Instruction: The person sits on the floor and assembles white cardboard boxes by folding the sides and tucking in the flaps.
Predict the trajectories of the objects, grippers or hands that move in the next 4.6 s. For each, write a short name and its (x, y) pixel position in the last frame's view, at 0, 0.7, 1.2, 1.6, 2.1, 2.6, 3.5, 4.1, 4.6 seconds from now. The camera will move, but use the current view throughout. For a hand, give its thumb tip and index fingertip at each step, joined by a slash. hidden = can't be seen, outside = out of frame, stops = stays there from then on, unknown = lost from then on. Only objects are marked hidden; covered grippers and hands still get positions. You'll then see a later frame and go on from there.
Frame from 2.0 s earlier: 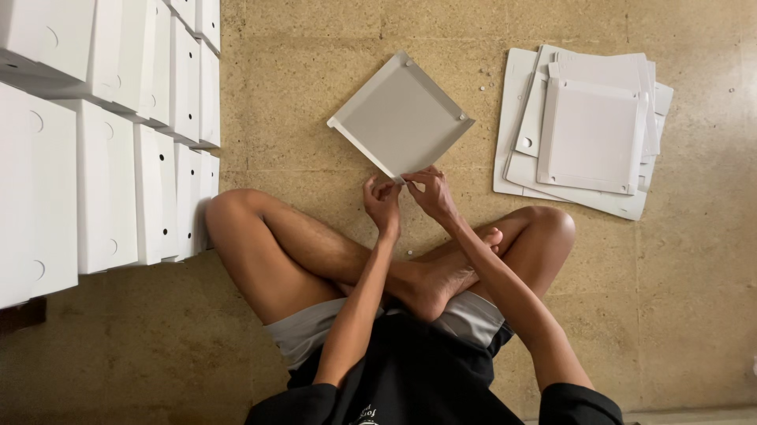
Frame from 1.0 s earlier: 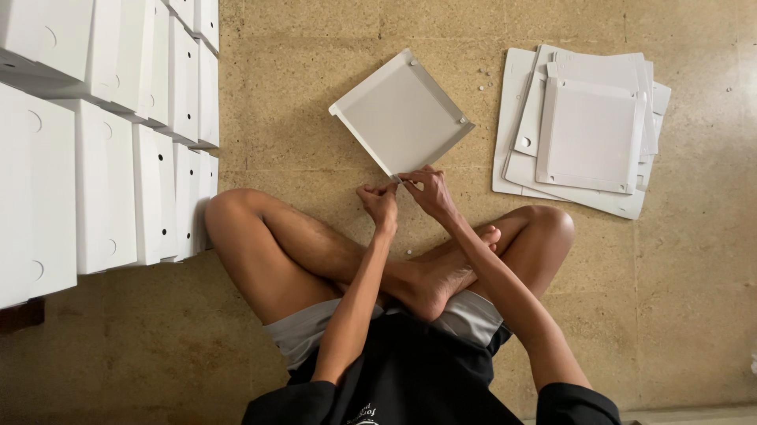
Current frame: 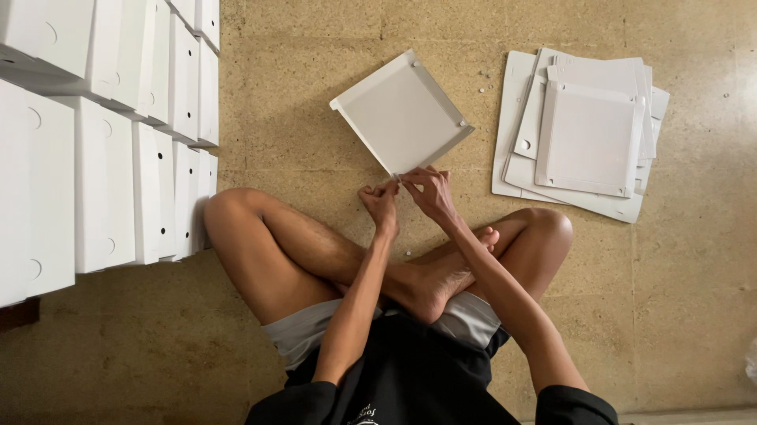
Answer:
white cardboard box lid: (402, 114) (401, 114) (399, 114) (398, 113) (398, 112) (397, 112) (392, 121) (396, 124) (389, 126)
left hand: (394, 182)/(371, 189) (393, 184)/(367, 186) (393, 180)/(367, 183) (391, 181)/(367, 180) (390, 182)/(369, 182) (390, 182)/(368, 183) (395, 187)/(380, 189) (404, 195)/(400, 188) (408, 191)/(406, 189)

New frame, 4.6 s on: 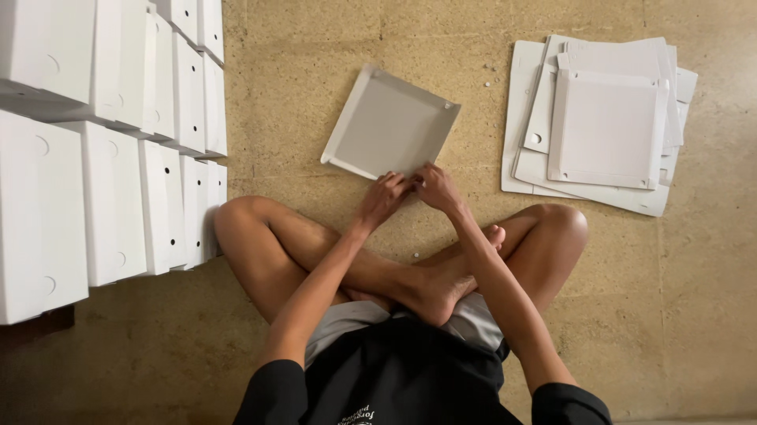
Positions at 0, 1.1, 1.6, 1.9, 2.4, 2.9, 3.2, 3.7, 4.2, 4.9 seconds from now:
white cardboard box lid: (392, 126) (406, 133) (403, 131) (408, 128) (420, 132) (420, 130) (402, 123) (397, 121) stops
left hand: (413, 191)/(411, 189) (363, 191)/(366, 187) (374, 187)/(372, 182) (392, 184)/(393, 186) (391, 180)/(393, 185) (396, 178)/(397, 180) (392, 182)/(392, 184) (406, 176)/(408, 183) (409, 176)/(411, 175) (407, 179)/(415, 174)
right hand: (415, 184)/(415, 181) (390, 197)/(379, 186) (386, 195)/(382, 188) (392, 194)/(402, 180) (391, 190)/(417, 183) (395, 191)/(423, 185) (399, 189)/(423, 184) (412, 191)/(434, 188) (413, 179)/(435, 182) (416, 176)/(436, 179)

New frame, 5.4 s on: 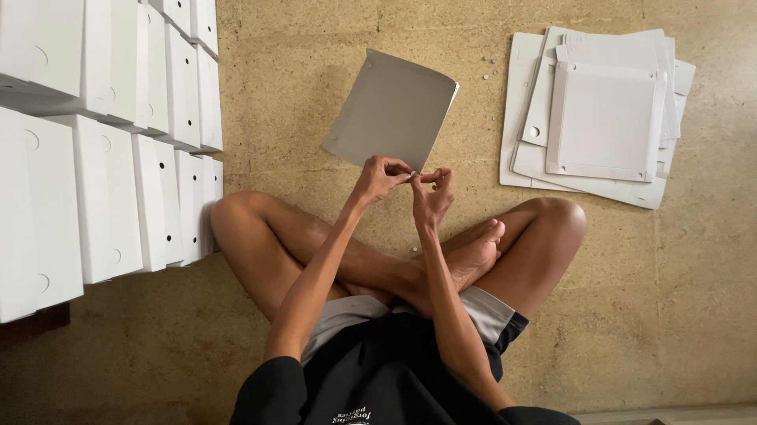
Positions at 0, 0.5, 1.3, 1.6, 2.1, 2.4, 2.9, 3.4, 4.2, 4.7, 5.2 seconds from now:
white cardboard box lid: (393, 112) (389, 114) (378, 120) (377, 124) (374, 124) (372, 125) stops

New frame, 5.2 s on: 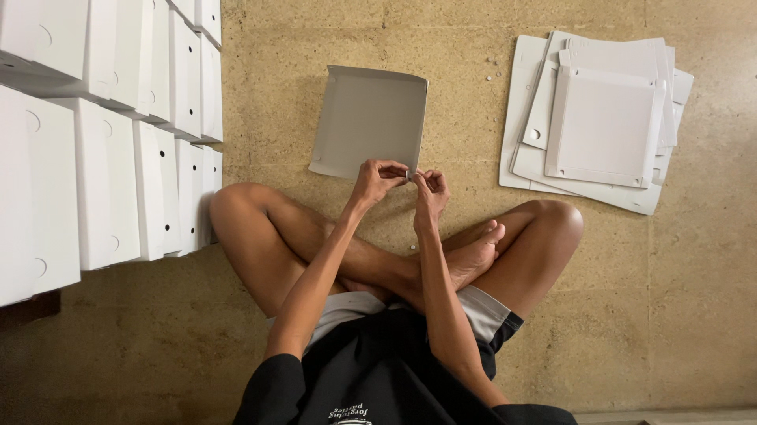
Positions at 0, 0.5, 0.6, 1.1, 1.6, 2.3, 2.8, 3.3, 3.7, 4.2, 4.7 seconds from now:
white cardboard box lid: (370, 123) (369, 121) (370, 122) (371, 126) (369, 130) (372, 134) (373, 135) (367, 138) (385, 137) (391, 139) (405, 143)
left hand: (406, 182)/(411, 169) (405, 180)/(409, 167) (405, 180)/(411, 168) (410, 182)/(412, 172) (400, 186)/(407, 177) (400, 194)/(405, 186) (408, 208)/(399, 201) (402, 199)/(397, 198) (345, 170)/(335, 158) (337, 168)/(336, 163) (356, 182)/(354, 170)
right hand: (413, 174)/(424, 174) (413, 172)/(425, 173) (414, 172)/(424, 173) (411, 175)/(422, 174) (411, 182)/(411, 177) (403, 197)/(405, 191) (410, 197)/(406, 185) (409, 196)/(400, 191) (427, 175)/(427, 159) (344, 188)/(347, 188) (357, 184)/(360, 183)

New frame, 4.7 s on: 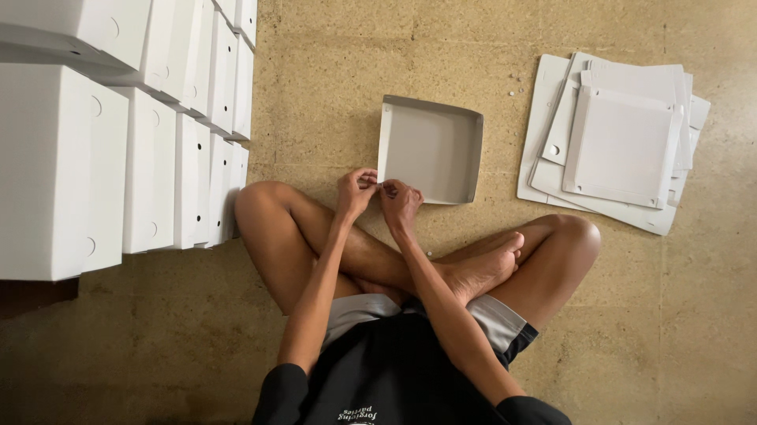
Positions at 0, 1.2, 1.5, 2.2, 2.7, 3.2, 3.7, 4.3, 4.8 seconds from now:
white cardboard box lid: (429, 150) (442, 145) (446, 140) (448, 136) (449, 137) (457, 135) (455, 137) (437, 144) (440, 142)
left hand: (379, 185)/(378, 173) (383, 182)/(369, 166) (388, 178)/(372, 164) (388, 176)/(369, 162) (389, 174)/(374, 162) (393, 175)/(375, 163) (392, 178)/(381, 166) (396, 187)/(394, 174) (398, 189)/(404, 187)
right hand: (379, 187)/(382, 187) (399, 182)/(397, 180) (398, 180)/(399, 178) (393, 181)/(397, 172) (396, 180)/(398, 173) (399, 180)/(402, 176) (394, 182)/(398, 172) (403, 185)/(396, 181) (411, 188)/(408, 188)

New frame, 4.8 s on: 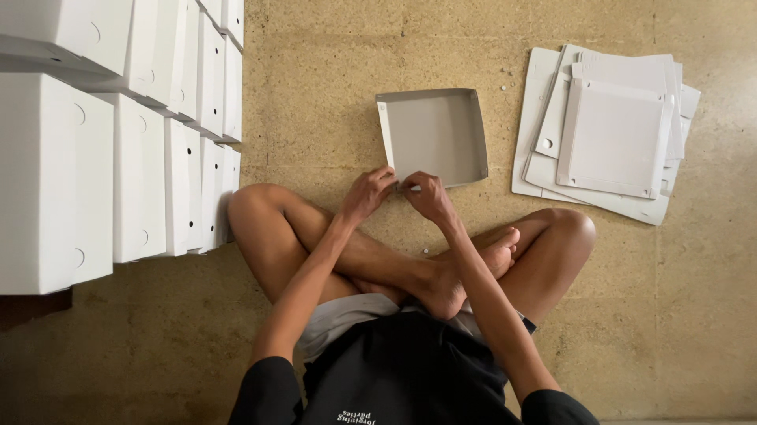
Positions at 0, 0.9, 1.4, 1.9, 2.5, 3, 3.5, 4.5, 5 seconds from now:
white cardboard box lid: (432, 139) (401, 133) (410, 137) (408, 126) (402, 125) (398, 119) (396, 114) (379, 109) (373, 107)
left hand: (391, 187)/(397, 185) (419, 196)/(413, 195) (390, 200)/(398, 171) (378, 187)/(375, 185) (377, 181)/(370, 178) (384, 179)/(388, 175) (383, 179)/(394, 173) (383, 169)/(392, 163) (385, 169)/(392, 160)
right hand: (404, 186)/(401, 186) (423, 197)/(423, 194) (456, 183)/(449, 182) (389, 185)/(390, 186) (387, 189)/(382, 187) (392, 184)/(400, 180) (388, 179)/(406, 175) (392, 175)/(408, 170) (388, 170)/(407, 169)

